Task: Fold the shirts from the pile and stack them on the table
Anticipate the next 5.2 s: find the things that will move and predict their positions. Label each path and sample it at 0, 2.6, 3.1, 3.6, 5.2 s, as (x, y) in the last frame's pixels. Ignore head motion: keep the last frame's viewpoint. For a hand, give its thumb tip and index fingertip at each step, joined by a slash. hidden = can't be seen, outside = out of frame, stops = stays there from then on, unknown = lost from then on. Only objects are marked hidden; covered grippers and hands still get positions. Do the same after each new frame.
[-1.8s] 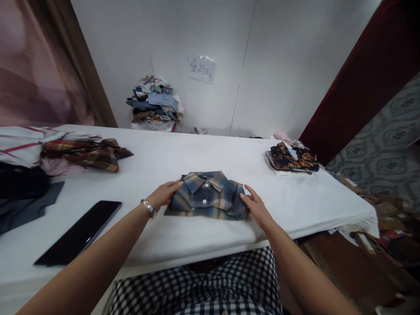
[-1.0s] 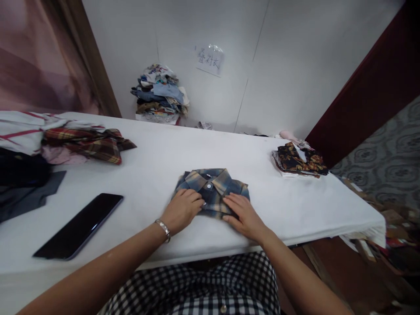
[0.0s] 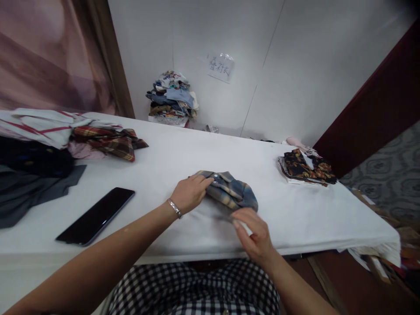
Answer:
blue plaid shirt: (226, 191) (328, 154) (314, 159) (330, 159) (330, 159)
gray long-sleeved shirt: (34, 191) (34, 191) (34, 191) (34, 191) outside
right hand: (232, 224)/(227, 216) (303, 149)/(310, 144) (309, 156)/(309, 161) (270, 179)/(266, 179) (207, 198)/(204, 196)

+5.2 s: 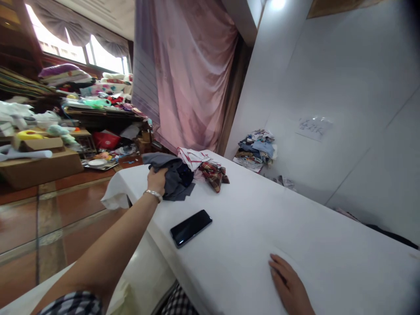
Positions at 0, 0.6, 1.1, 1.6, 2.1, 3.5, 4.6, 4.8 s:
gray long-sleeved shirt: (172, 179) (316, 193) (327, 268) (307, 259) (304, 273) (318, 249) (315, 264) (316, 271)
left hand: (167, 166)/(163, 162) (330, 179)/(332, 164) (319, 269)/(325, 255) (262, 213)/(262, 218) (231, 199)/(233, 203) (295, 165)/(287, 166) outside (306, 294)/(301, 293)
right hand: (273, 272)/(268, 264) (308, 263)/(311, 245) (350, 265)/(334, 255) (352, 274)/(349, 270) outside outside outside outside

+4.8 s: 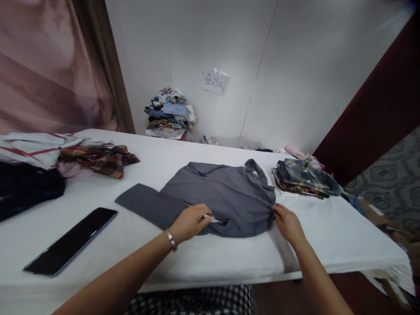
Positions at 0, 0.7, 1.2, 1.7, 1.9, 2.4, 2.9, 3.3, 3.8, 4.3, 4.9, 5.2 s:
gray long-sleeved shirt: (215, 197) (209, 201) (207, 204) (205, 189) (209, 186) (207, 187) (209, 188) (209, 185) (210, 182) (203, 196) (200, 197) (208, 188)
left hand: (211, 215)/(210, 216) (162, 190)/(162, 192) (186, 175)/(184, 175) unknown
right hand: (277, 212)/(271, 207) (265, 214)/(262, 202) (259, 192)/(261, 186) (255, 169)/(261, 162) (254, 188)/(255, 180) (206, 244)/(199, 219) (229, 218)/(222, 214) (230, 225)/(232, 207) (250, 218)/(248, 211) (275, 221)/(267, 214) (265, 225)/(261, 218) (260, 180)/(257, 178)

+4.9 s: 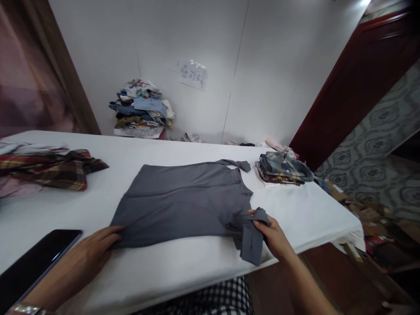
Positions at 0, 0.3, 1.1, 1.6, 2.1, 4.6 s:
gray long-sleeved shirt: (185, 201) (193, 191) (195, 186) (195, 197) (198, 198) (186, 201)
left hand: (111, 250)/(123, 241) (127, 195)/(129, 197) (142, 189)/(138, 186) (143, 197)/(140, 197) (147, 204)/(142, 198) (167, 229)/(169, 208)
right hand: (253, 220)/(249, 214) (245, 177)/(242, 174) (252, 187)/(252, 192) (251, 201)/(252, 201) (255, 207)/(256, 210) (252, 168)/(248, 169)

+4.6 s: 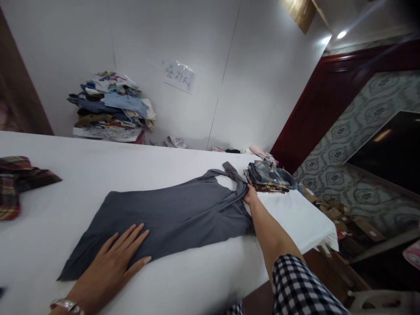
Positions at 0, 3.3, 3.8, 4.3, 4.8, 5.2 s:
gray long-sleeved shirt: (171, 219) (182, 216) (178, 218) stops
right hand: (243, 177)/(239, 178) (244, 221)/(238, 220) (235, 210)/(227, 209) (220, 197)/(219, 201) (225, 200)/(223, 199) (247, 222)/(242, 216)

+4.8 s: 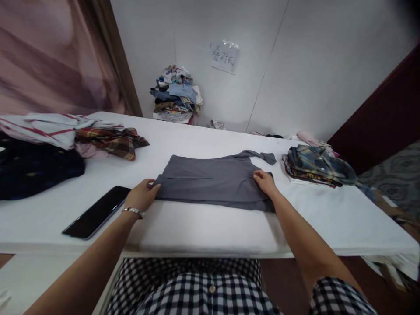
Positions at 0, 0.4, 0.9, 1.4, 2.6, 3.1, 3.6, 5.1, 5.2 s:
gray long-sleeved shirt: (213, 182) (214, 180) (217, 180) (216, 184) (214, 189) (228, 181) (232, 184) (206, 188) (204, 188)
left hand: (161, 185)/(156, 183) (177, 201)/(178, 193) (169, 193)/(174, 191) (164, 198)/(170, 198) (225, 173)/(227, 168) (259, 158)/(259, 156) (261, 135)/(258, 137) (180, 163)/(184, 163) (180, 163)/(184, 163)
right hand: (255, 176)/(253, 175) (274, 199)/(270, 193) (276, 197)/(268, 193) (279, 203)/(269, 193) (235, 196)/(235, 183) (234, 194)/(235, 181) (236, 193)/(235, 180) (289, 136)/(291, 132) (291, 141)/(294, 135)

